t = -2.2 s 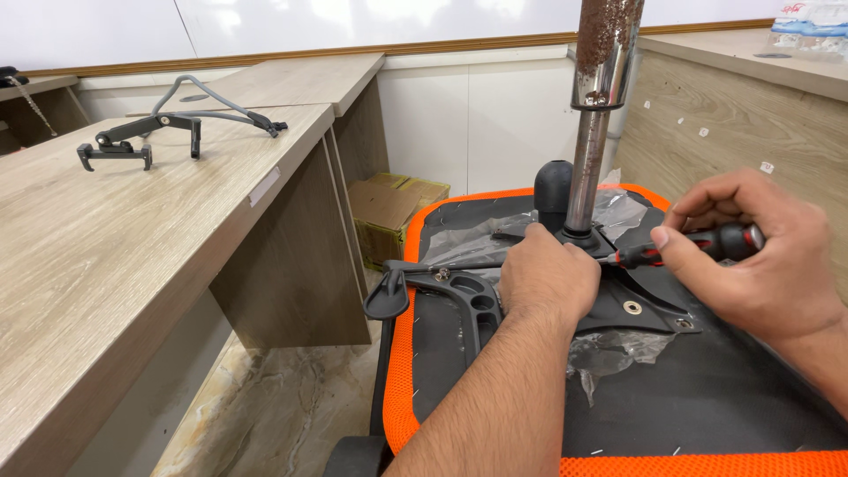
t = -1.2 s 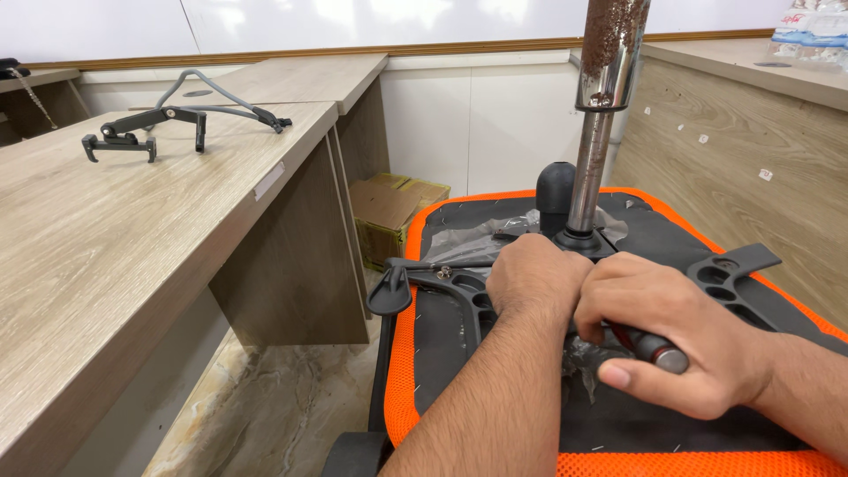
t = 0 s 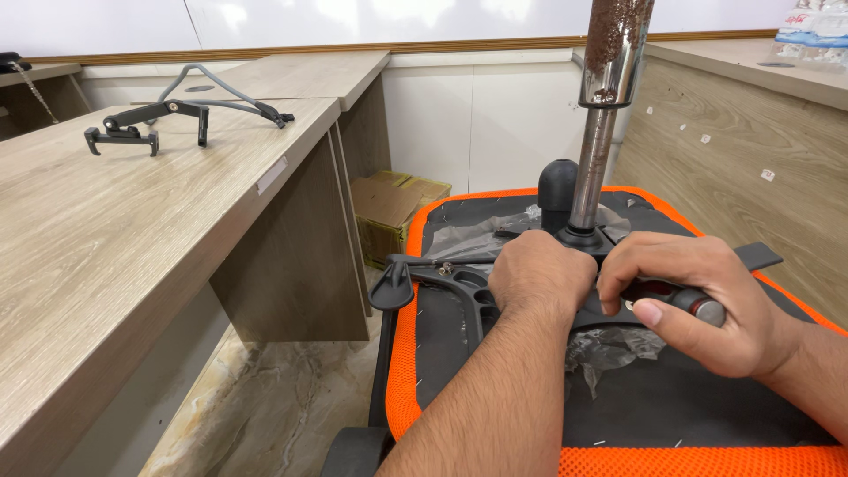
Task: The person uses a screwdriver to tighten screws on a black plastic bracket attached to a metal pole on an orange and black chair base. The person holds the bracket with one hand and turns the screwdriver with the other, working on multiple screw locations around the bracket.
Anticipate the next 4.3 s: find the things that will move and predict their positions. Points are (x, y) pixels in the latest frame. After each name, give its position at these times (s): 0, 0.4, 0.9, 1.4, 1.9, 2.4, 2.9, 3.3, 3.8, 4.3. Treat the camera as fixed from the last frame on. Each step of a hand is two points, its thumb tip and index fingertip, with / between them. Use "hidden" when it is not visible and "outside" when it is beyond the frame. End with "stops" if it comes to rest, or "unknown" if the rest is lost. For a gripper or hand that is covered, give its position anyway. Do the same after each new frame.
black and red screwdriver: (647, 291) (648, 291) (659, 265) (653, 271) (647, 258) (733, 196) (683, 196) (665, 208) (685, 203) (635, 230)
left hand: (578, 267)/(558, 273) (581, 268)/(558, 272) (573, 260)/(554, 270) (570, 250)/(553, 266) (571, 246)/(556, 262) (560, 229)/(552, 228) (570, 246)/(558, 234) (566, 251)/(561, 235) (571, 230)/(560, 237) (574, 239)/(563, 237)
right hand: (651, 318)/(618, 305) (644, 312)/(622, 307) (701, 253)/(648, 250) (680, 272)/(637, 275) (668, 233)/(646, 237) (845, 152)/(780, 195) (726, 192)/(712, 206) (691, 208)/(678, 207) (681, 219)/(688, 202) (638, 245)/(632, 224)

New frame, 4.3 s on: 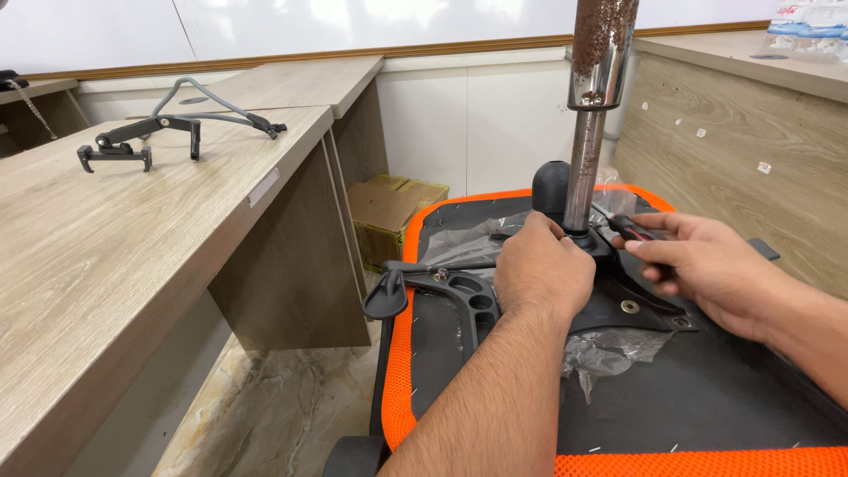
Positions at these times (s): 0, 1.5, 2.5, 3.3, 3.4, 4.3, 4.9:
black and red screwdriver: (629, 231) (679, 217) (702, 233) (717, 250) (713, 247) (686, 252) (720, 218)
left hand: (568, 242)/(557, 240) (610, 236)/(594, 246) (636, 261)/(620, 263) (622, 277)/(609, 270) (622, 276)/(610, 269) (614, 260)/(603, 266) (603, 254)/(590, 263)
right hand: (632, 246)/(627, 224) (709, 174)/(728, 156) (756, 198)/(711, 225) (817, 173)/(778, 207) (815, 166)/(768, 205) (788, 181)/(729, 231) (822, 186)/(779, 203)

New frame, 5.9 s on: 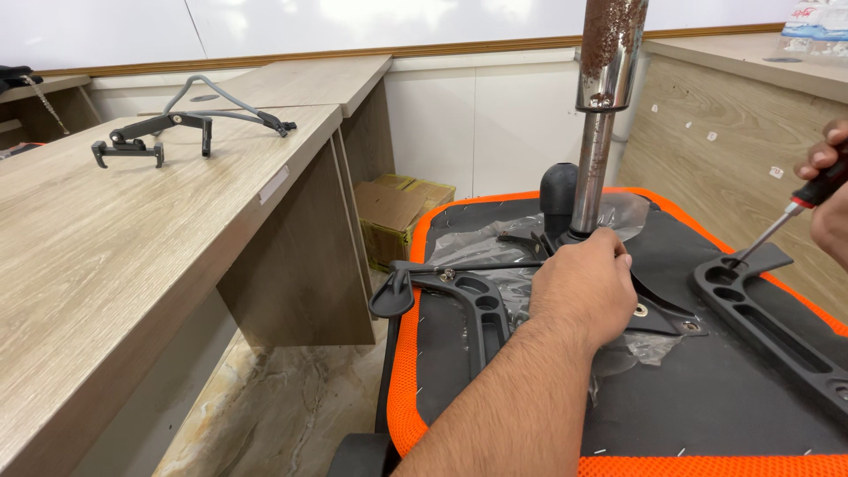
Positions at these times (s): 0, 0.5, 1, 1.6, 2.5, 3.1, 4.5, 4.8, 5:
black and red screwdriver: (811, 195) (793, 193) (774, 183) (764, 183) (779, 181) (757, 185) (769, 194) (760, 185) (714, 178)
left hand: (624, 260)/(616, 261) (620, 270)/(610, 269) (613, 272)/(606, 267) (610, 277)/(606, 270) (615, 276)/(609, 273) stops
right hand: outside/(837, 159) outside/(822, 134) (823, 93)/(791, 118) (813, 62)/(777, 116) (837, 84)/(796, 107) (782, 90)/(767, 121) (792, 95)/(799, 133) (831, 70)/(781, 113) (723, 106)/(700, 147)

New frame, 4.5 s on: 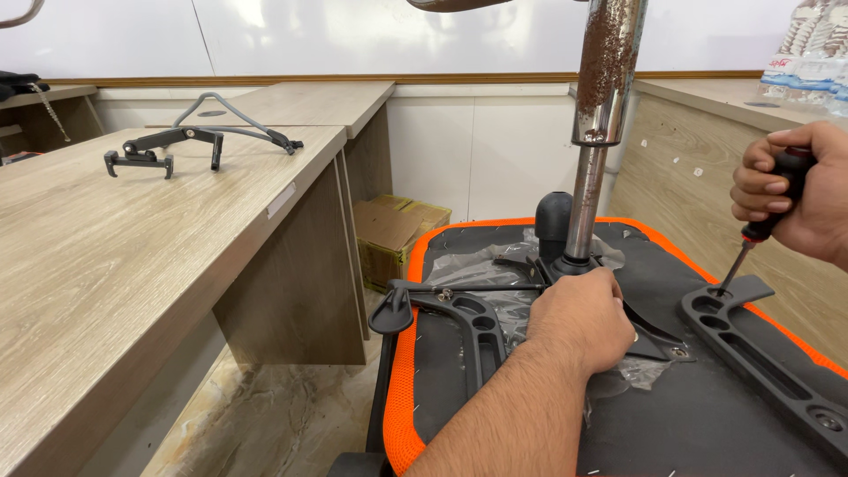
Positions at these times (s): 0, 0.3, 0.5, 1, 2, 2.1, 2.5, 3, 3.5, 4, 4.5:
black and red screwdriver: (759, 227) (750, 218) (707, 211) (712, 214) (723, 222) (737, 218) (765, 224) (779, 232) (765, 219) (770, 225) (779, 221)
left hand: (617, 307)/(610, 303) (615, 307)/(609, 303) (617, 307)/(611, 304) (617, 308)/(611, 303) (614, 305)/(610, 303) (613, 305)/(609, 302) (606, 304)/(602, 302) (604, 303)/(600, 301) (608, 303)/(605, 301) (608, 304)/(604, 301) (571, 261)/(572, 258)
right hand: (778, 136)/(785, 171) (812, 115)/(768, 153) (714, 144)/(693, 181) (678, 142)/(666, 175) (743, 126)/(717, 164) (783, 116)/(740, 157) (839, 113)/(786, 165) (820, 146)/(805, 177) (808, 121)/(774, 159) (814, 128)/(781, 167) outside/(796, 162)

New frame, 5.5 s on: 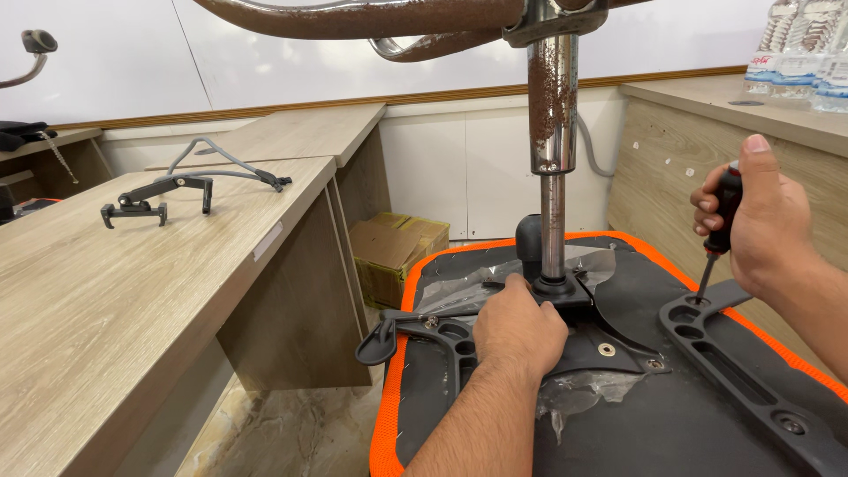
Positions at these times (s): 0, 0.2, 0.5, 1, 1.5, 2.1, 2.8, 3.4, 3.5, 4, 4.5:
black and red screwdriver: (717, 237) (720, 238) (718, 242) (711, 243) (703, 240) (703, 243) (692, 237) (677, 234) (676, 237) (712, 228) (705, 230)
left hand: (547, 307)/(522, 293) (550, 310)/(524, 295) (549, 311)/(522, 299) (548, 305)/(520, 291) (553, 308)/(526, 295) (554, 307)/(525, 294) (552, 228)/(509, 232) (551, 258)/(532, 261) stops
right hand: (757, 139)/(717, 190) (759, 141)/(720, 190) (758, 147)/(719, 194) (747, 148)/(712, 195) (724, 147)/(695, 194) (715, 161)/(694, 201) (707, 152)/(687, 192) (689, 155)/(669, 192) (690, 156)/(670, 194) (760, 141)/(724, 174) (748, 137)/(710, 179)

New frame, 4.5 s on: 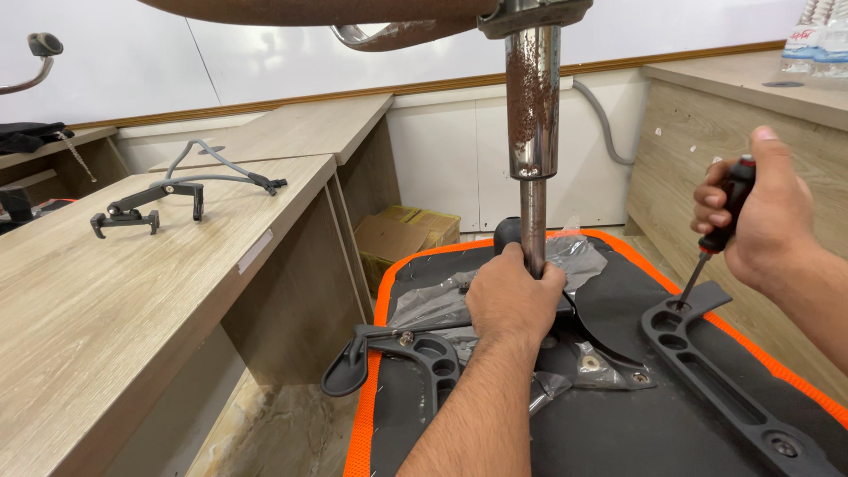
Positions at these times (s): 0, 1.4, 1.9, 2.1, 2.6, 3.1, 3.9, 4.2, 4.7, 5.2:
black and red screwdriver: (717, 235) (732, 230) (720, 233) (736, 230) (746, 232) (728, 242) (734, 241) (733, 228) (717, 237) (730, 228)
left hand: (551, 268)/(529, 272) (565, 258)/(545, 262) (567, 262)/(543, 263) (571, 258)/(540, 259) (568, 261)/(538, 264) (566, 265)/(539, 263) stops
right hand: (765, 132)/(722, 179) (782, 124)/(735, 173) (772, 131)/(719, 171) (815, 123)/(754, 166) (813, 113)/(764, 172) (761, 154)/(724, 192) (754, 142)/(731, 188) (772, 127)/(740, 160) (734, 144)/(714, 173) (770, 127)/(731, 170)

